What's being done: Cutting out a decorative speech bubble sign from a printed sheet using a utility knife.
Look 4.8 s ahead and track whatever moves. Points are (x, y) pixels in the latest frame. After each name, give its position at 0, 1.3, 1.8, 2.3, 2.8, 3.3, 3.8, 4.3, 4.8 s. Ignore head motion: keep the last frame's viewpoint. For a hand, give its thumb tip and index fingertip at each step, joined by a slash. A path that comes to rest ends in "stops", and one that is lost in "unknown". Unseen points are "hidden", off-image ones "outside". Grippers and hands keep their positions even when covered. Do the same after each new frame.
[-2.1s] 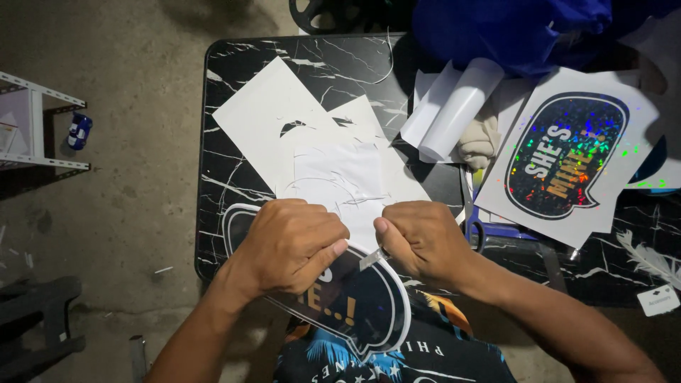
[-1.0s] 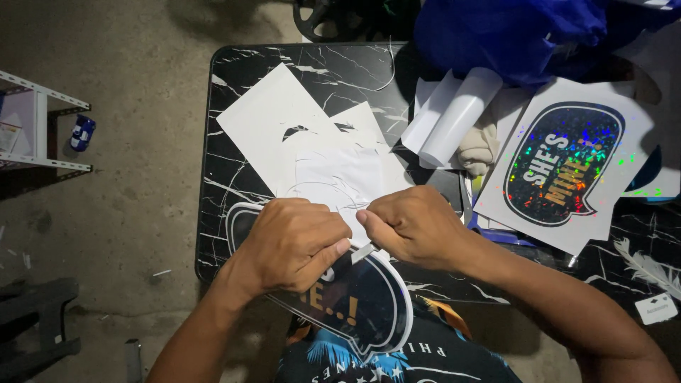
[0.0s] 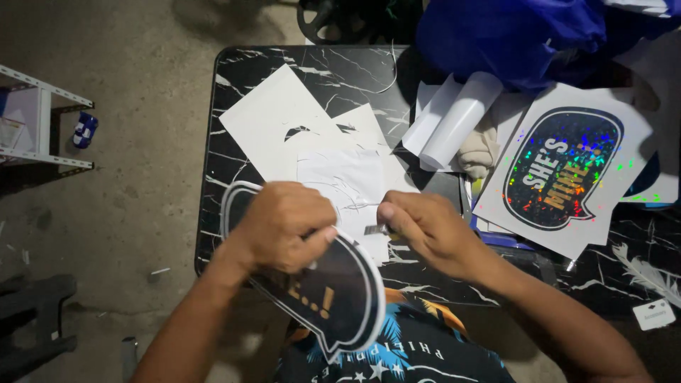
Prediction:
yellow and black utility knife: (392, 229) (389, 268) (382, 260) (388, 270) (393, 289) (396, 227) (395, 231) (394, 246) (396, 232)
left hand: (327, 228)/(318, 232) (357, 241)/(332, 242) (358, 242)/(333, 243) (356, 241)/(329, 243) (343, 226)/(320, 236) (318, 192)/(298, 216) (313, 202)/(296, 224) (315, 204)/(295, 226) (322, 203)/(303, 224)
right hand: (383, 209)/(390, 225) (380, 247)/(391, 267) (371, 237)/(385, 258) (375, 247)/(386, 268) (383, 268)/(398, 286) (392, 208)/(382, 223) (387, 235)/(383, 218) (390, 247)/(374, 217) (395, 235)/(382, 221)

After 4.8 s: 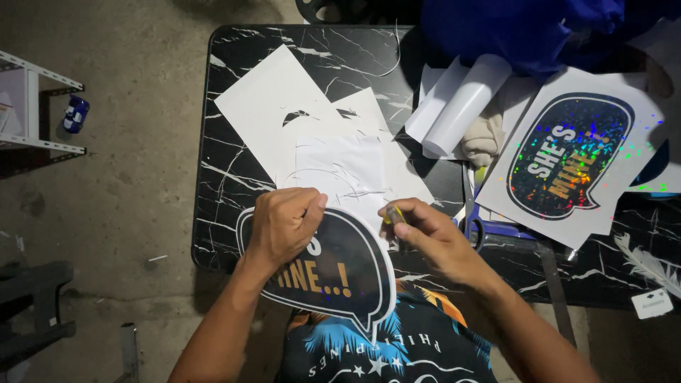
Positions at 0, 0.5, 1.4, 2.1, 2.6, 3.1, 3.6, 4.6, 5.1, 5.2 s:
"HE'S MINE..!" speech bubble sign: (316, 263) (317, 263) (316, 261) (316, 264) (315, 266) (313, 265) (312, 266) (305, 278) stops
yellow and black utility knife: (398, 222) (401, 231) (406, 236) (403, 232) (404, 237) (401, 249) (399, 257) (394, 296) (377, 252) (375, 249)
left hand: (323, 193)/(304, 214) (331, 196)/(317, 212) (332, 194)/(314, 213) (328, 197)/(311, 218) (325, 198)/(309, 219) (316, 200)/(299, 222) (307, 203)/(295, 222) (284, 216)/(287, 233) (296, 225)/(292, 236) (296, 225)/(291, 235)
right hand: (397, 226)/(384, 212) (387, 236)/(370, 214) (387, 244)/(374, 224) (381, 238)/(368, 220) (382, 243)/(369, 228) (381, 253)/(371, 235) (380, 264)/(369, 242) (376, 297)/(368, 278) (360, 253)/(346, 236) (355, 251)/(342, 235)

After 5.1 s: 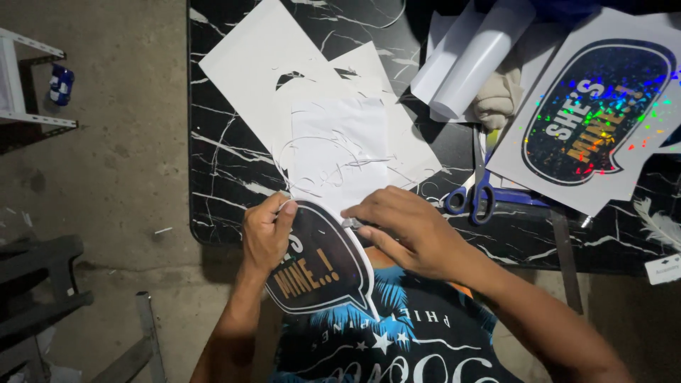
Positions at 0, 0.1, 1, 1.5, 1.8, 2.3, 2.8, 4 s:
yellow and black utility knife: (381, 231) (378, 227) (386, 224) (394, 236) (395, 241) (396, 243) (398, 247) (407, 247)
right hand: (363, 232)/(346, 213) (357, 230)/(342, 213) (366, 245)/(350, 228) (375, 256)/(361, 238) (379, 260)/(365, 240) (380, 264)/(367, 246) (381, 270)/(369, 252) (388, 247)/(376, 231)

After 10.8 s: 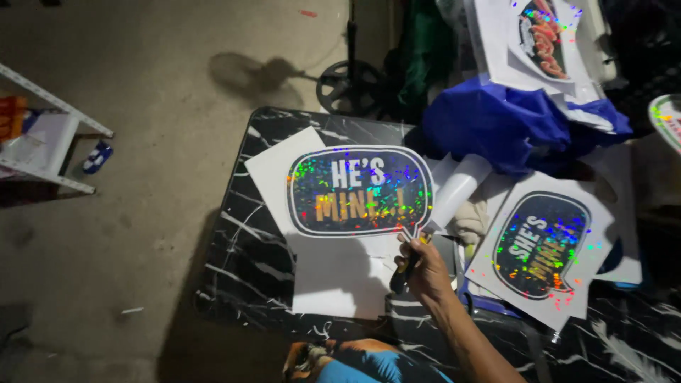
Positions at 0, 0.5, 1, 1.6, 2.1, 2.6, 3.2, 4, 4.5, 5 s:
"HE'S MINE..!" speech bubble sign: (360, 191) (360, 193) (350, 199) (319, 225) (293, 335) (303, 337) (302, 340) stops
yellow and black utility knife: (408, 263) (412, 262) (401, 272) (412, 292) (410, 290) (405, 287) (394, 265) stops
right hand: (411, 240)/(412, 237) (417, 243)/(415, 238) (404, 251)/(402, 245) (406, 283)/(404, 271) (403, 287)/(401, 265) (390, 295)/(376, 273) (389, 303)/(359, 283) (386, 309)/(364, 285) (388, 314)/(365, 286) (381, 310)/(360, 282)

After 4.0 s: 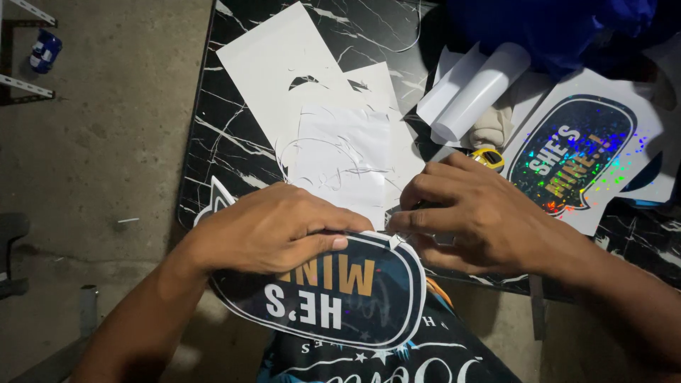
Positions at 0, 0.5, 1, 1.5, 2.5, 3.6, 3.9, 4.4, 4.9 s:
yellow and black utility knife: (439, 200) (443, 202) (436, 200) (440, 204) (448, 209) (445, 204) (442, 203) (446, 206) (448, 213)

